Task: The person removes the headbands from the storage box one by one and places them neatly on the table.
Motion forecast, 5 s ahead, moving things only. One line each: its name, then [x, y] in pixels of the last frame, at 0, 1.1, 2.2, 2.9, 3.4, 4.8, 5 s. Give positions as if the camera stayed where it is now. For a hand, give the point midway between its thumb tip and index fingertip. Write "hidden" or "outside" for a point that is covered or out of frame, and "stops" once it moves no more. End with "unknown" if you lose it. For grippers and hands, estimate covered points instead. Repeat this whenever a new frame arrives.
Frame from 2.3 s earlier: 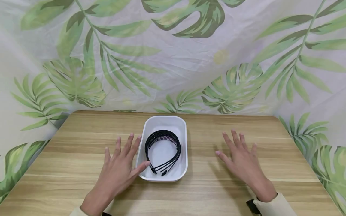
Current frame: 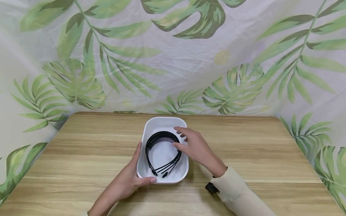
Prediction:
black toothed headband: [163, 151] [163, 151] [163, 152] [164, 151] [168, 149] [192, 136] [195, 134]
right hand: [167, 135] [163, 133] [164, 134] [165, 134] [168, 131] [188, 119] [191, 117]

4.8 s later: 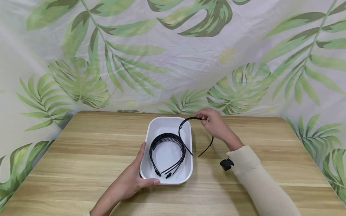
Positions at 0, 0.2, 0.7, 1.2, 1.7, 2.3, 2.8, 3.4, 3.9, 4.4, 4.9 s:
black toothed headband: [196, 136] [200, 135] [205, 132] stops
right hand: [192, 118] [195, 117] [199, 116] [202, 116] [202, 117] [202, 117] [202, 118] [202, 118] [200, 118] stops

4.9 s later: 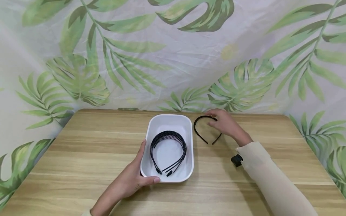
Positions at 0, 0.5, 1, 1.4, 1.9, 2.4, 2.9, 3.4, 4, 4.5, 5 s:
right hand: [199, 118] [194, 120] [188, 123] [183, 126] [178, 129] [174, 130] [169, 132] stops

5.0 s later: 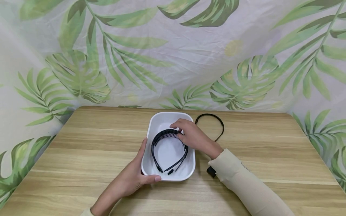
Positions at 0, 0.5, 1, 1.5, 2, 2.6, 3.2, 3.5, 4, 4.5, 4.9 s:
black toothed headband: [170, 150] [171, 150] [173, 151] [176, 151] [180, 151] [187, 150] [202, 149] [208, 149] [215, 152] [218, 156] [217, 159]
right hand: [168, 131] [168, 130] [167, 131] [169, 130] [172, 129] [180, 128] [194, 126] [200, 127] [208, 131] [210, 134] [209, 138]

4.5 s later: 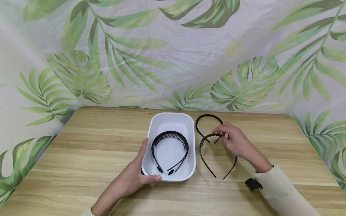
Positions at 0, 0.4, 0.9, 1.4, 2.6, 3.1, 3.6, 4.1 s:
black toothed headband: [218, 156] [217, 159] [216, 162] stops
right hand: [211, 135] [210, 138] [208, 142] [207, 143] [208, 144] [208, 144] [209, 142] [208, 141]

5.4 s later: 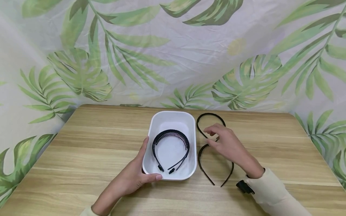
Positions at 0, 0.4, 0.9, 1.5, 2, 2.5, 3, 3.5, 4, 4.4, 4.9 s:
right hand: [198, 135] [191, 132] [182, 132] [178, 131] [175, 130] [172, 130] [169, 129] stops

